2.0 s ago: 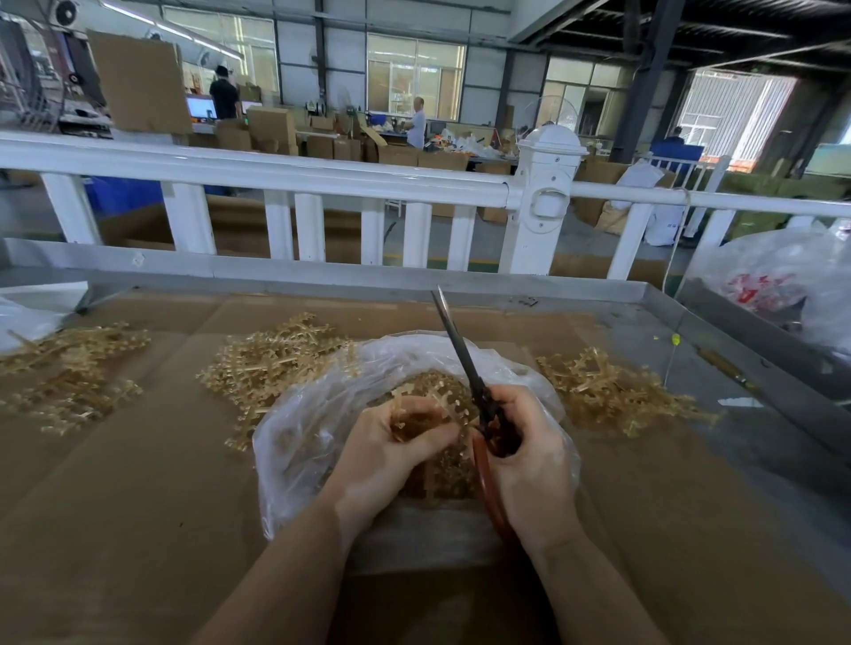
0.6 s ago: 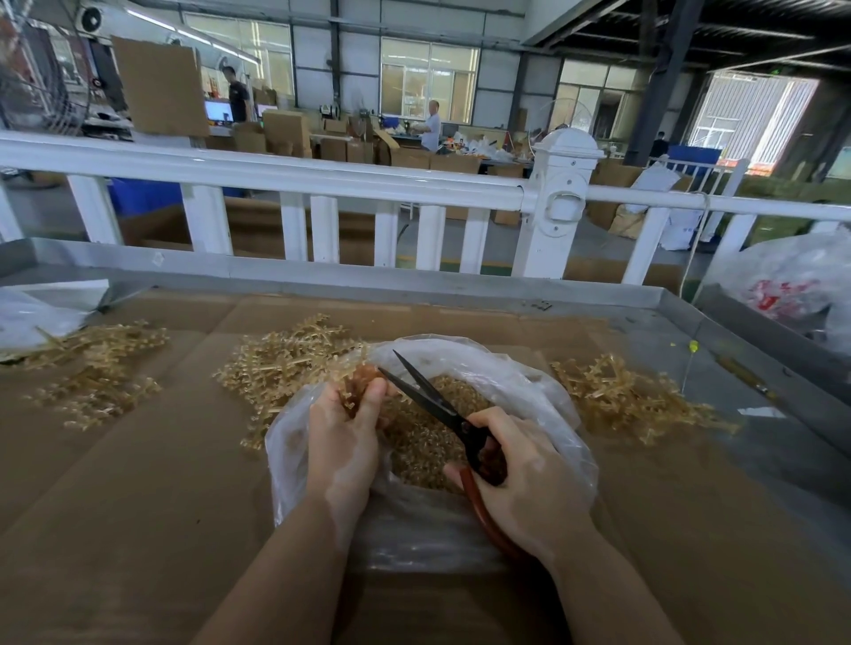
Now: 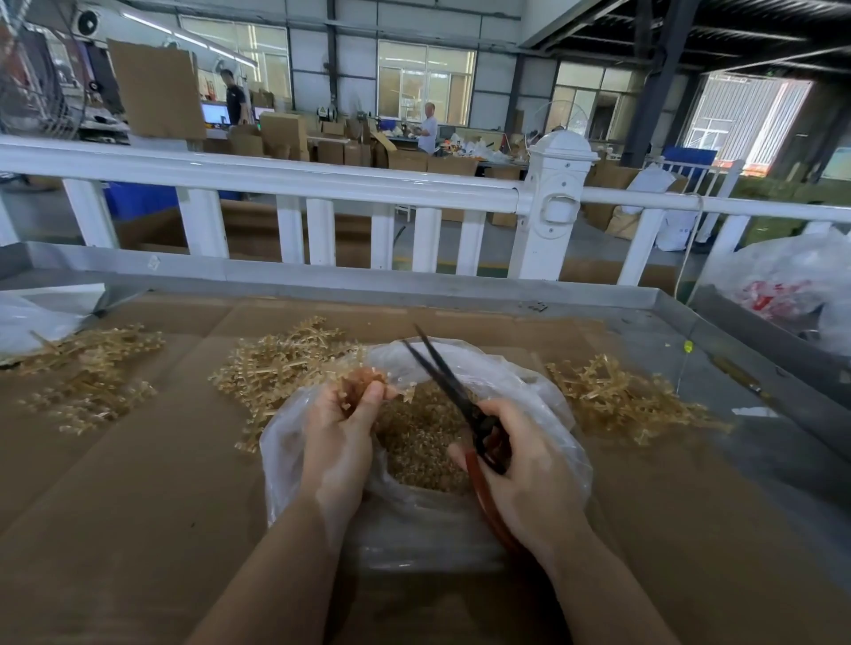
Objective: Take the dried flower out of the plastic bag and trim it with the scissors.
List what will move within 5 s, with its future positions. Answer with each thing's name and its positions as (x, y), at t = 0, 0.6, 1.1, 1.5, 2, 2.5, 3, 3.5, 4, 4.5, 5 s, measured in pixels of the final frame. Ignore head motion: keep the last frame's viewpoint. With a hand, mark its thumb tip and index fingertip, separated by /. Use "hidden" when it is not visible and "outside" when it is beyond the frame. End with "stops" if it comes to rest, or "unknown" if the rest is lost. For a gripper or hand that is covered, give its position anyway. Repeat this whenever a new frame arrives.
red-handled scissors: (479, 426) (489, 388) (502, 396) (496, 386) (471, 395) (454, 415) (459, 417) (462, 418) (466, 426) (462, 426) (459, 430)
golden dried flower sprig: (364, 386) (415, 393) (425, 397) (415, 389) (363, 365) (359, 368) (372, 369) (375, 375) (380, 385) (367, 399) (363, 396)
left hand: (375, 379)/(383, 380) (434, 391)/(437, 387) (447, 398)/(450, 389) (463, 416)/(452, 370) (407, 378)/(385, 340) (408, 379)/(379, 346) (420, 387)/(394, 348) (423, 395)/(409, 356) (426, 413)/(413, 373) (397, 407)/(381, 394) (392, 393)/(370, 381)
right hand: (443, 448)/(463, 416) (451, 410)/(466, 372) (455, 407)/(481, 375) (451, 398)/(477, 365) (430, 402)/(455, 395) (411, 431)/(443, 416) (419, 425)/(452, 416) (422, 428)/(453, 422) (425, 440)/(463, 438) (423, 445)/(457, 433) (423, 454)/(457, 435)

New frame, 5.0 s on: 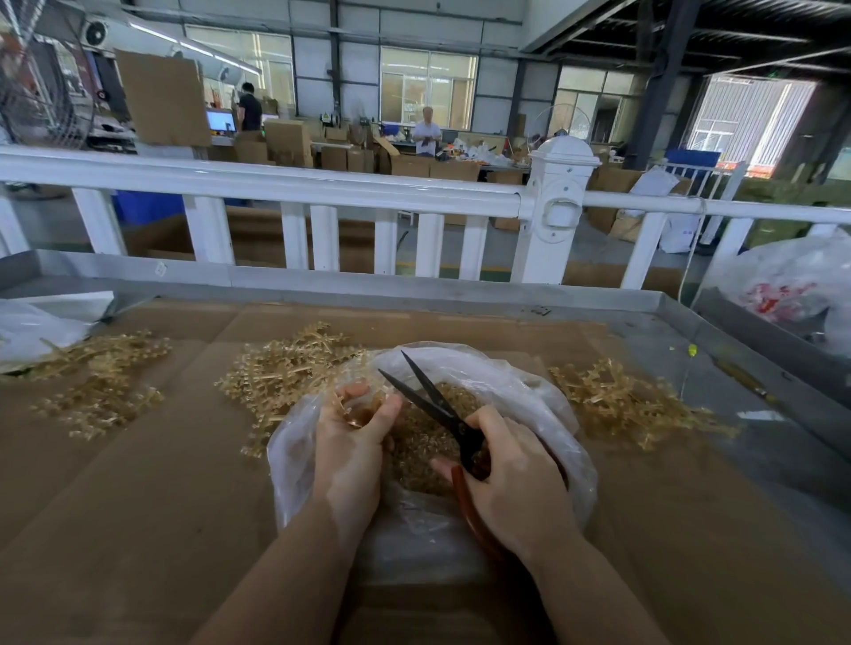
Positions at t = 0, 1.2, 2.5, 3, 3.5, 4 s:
left hand: (397, 398)/(375, 387) (407, 414)/(416, 402) (402, 405)/(407, 404) (398, 410)/(396, 406) (412, 417)/(413, 415) (411, 415)/(419, 406)

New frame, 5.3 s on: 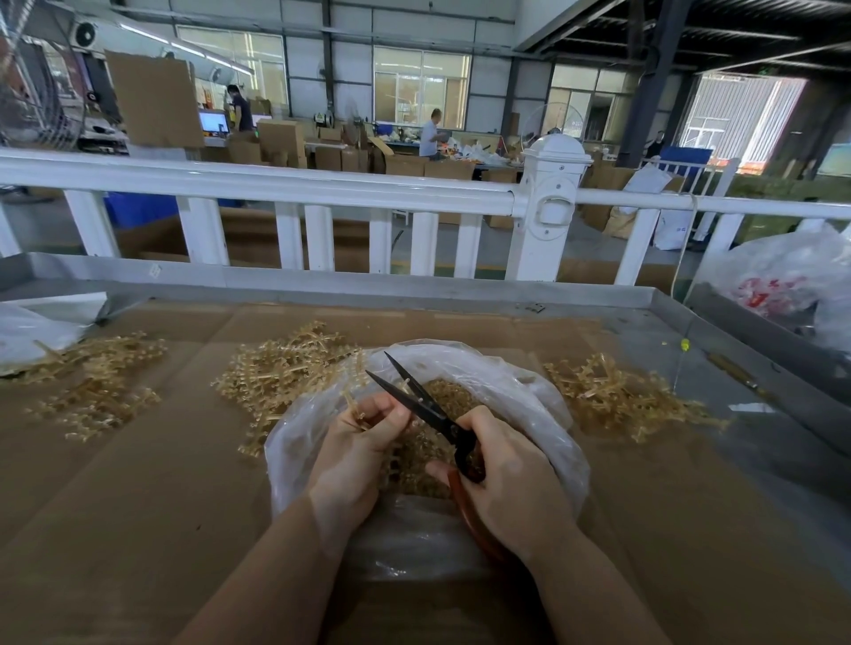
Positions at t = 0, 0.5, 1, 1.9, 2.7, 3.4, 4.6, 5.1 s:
red-handled scissors: (460, 438) (461, 436) (460, 437) (461, 437) (456, 437) (459, 435) (484, 383) (482, 389)
golden dried flower sprig: (375, 411) (379, 412) (378, 412) (379, 411) (373, 410) (374, 409) (405, 383) (420, 387)
left hand: (418, 412)/(415, 411) (415, 414)/(422, 407) (417, 417)/(419, 410) (419, 417)/(427, 412) (408, 411)/(417, 399) (409, 406)/(422, 397) (432, 404)/(434, 385) (447, 399)/(446, 397)
right hand: (425, 463)/(452, 444) (426, 460)/(452, 435) (425, 459)/(453, 436) (425, 461)/(453, 439) (420, 467)/(448, 439) (422, 461)/(448, 437) (462, 395)/(468, 373) (456, 401)/(464, 372)

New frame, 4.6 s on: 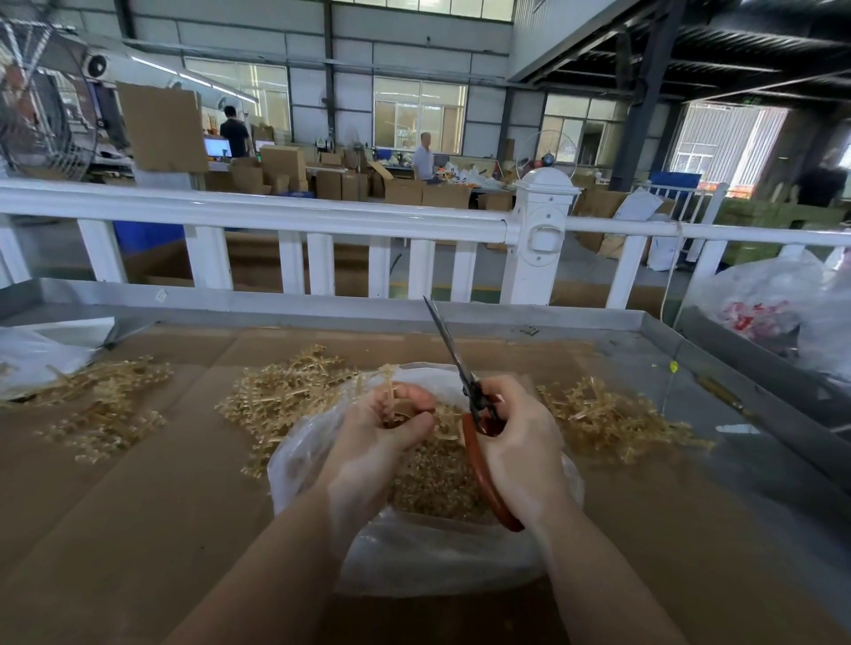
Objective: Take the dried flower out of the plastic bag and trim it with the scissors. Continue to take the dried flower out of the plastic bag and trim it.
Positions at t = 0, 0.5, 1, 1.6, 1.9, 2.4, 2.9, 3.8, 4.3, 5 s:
red-handled scissors: (477, 406) (476, 411) (473, 408) (484, 403) (494, 404) (486, 409) (474, 409) (450, 426) (489, 412) (492, 414)
golden dried flower sprig: (403, 406) (417, 410) (435, 428) (437, 423) (435, 424) (433, 422) (434, 424) (416, 435) (186, 342) hidden
left hand: (428, 426)/(430, 407) (442, 421)/(441, 418) (429, 428)/(438, 420) (432, 443)/(427, 398) (427, 437)/(424, 420) (434, 451)/(437, 402) (441, 449)/(442, 395) (430, 450)/(441, 413) (209, 360)/(182, 336) (423, 456)/(432, 420)
right hand: (457, 416)/(462, 396) (451, 422)/(459, 395) (454, 422)/(455, 394) (457, 416)/(465, 389) (458, 417)/(476, 388) (452, 424)/(470, 398) (442, 423)/(456, 400) (436, 431)/(437, 400) (471, 431)/(478, 403) (475, 428)/(478, 402)

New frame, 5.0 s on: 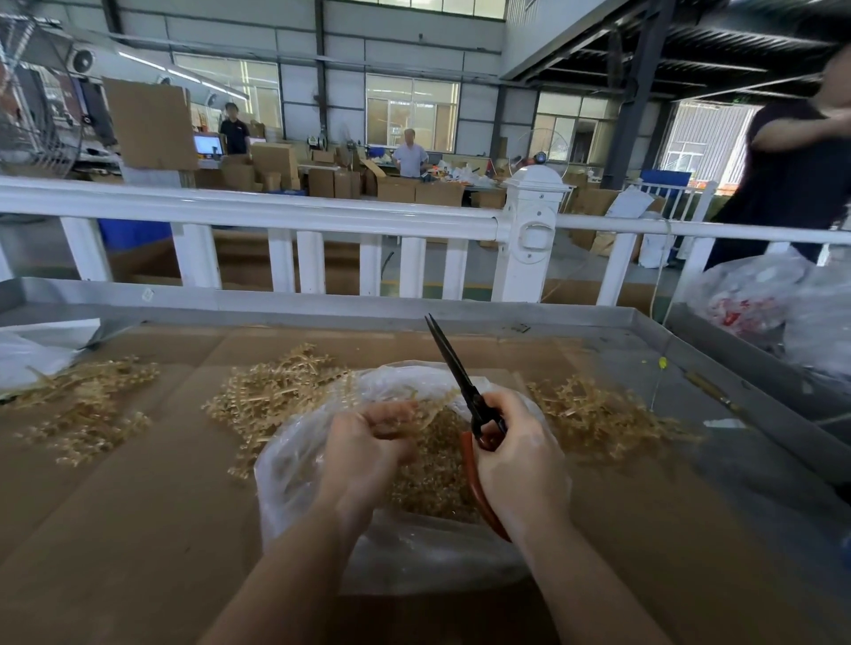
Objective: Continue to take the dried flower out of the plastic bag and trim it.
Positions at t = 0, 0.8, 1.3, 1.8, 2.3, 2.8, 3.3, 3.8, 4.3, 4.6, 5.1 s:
red-handled scissors: (480, 412) (443, 399) (473, 402) (463, 399) (457, 404) (461, 404) (463, 439) (449, 461) (446, 440) (444, 454) (444, 456)
golden dried flower sprig: (415, 415) (418, 431) (434, 422) (434, 429) (430, 429) (429, 434) (395, 423) (378, 417) (375, 410) stops
left hand: (411, 455)/(420, 419) (424, 457)/(438, 435) (431, 458)/(434, 414) (437, 463)/(444, 422) (427, 452)/(430, 414) (432, 456)/(433, 418) (398, 437)/(387, 407) (381, 427)/(372, 405) (380, 420)/(369, 402) (372, 419)/(362, 404) (379, 426)/(367, 419)
right hand: (464, 427)/(466, 400) (428, 419)/(431, 391) (443, 412)/(460, 387) (440, 416)/(448, 392) (427, 415)/(438, 400) (432, 418)/(442, 400) (425, 464)/(452, 436) (418, 500)/(438, 450) (414, 468)/(436, 431) (416, 488)/(433, 442) (416, 492)/(432, 450)

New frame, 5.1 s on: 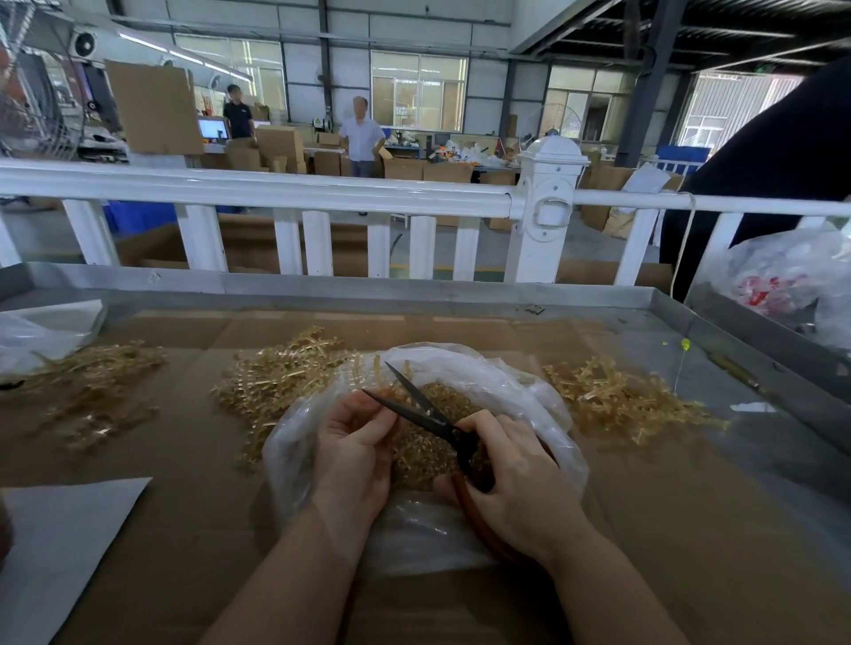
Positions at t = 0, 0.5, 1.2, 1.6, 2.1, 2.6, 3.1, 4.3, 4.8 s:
golden dried flower sprig: (382, 395) (385, 392) (390, 395) (394, 394) (398, 398) (405, 403) (412, 420) stops
left hand: (392, 410)/(380, 403) (397, 407)/(381, 399) (401, 413)/(387, 409) (406, 413)/(390, 409) (409, 412)/(391, 408) (416, 419)/(402, 409) (415, 406)/(424, 388) (417, 421)/(424, 412) (408, 415)/(415, 406)
right hand: (433, 479)/(448, 435) (434, 480)/(457, 443) (437, 474)/(455, 434) (439, 472)/(457, 438) (455, 468)/(465, 438) (444, 467)/(467, 437) (438, 467)/(462, 430) (438, 466)/(454, 430) (437, 471)/(454, 433)

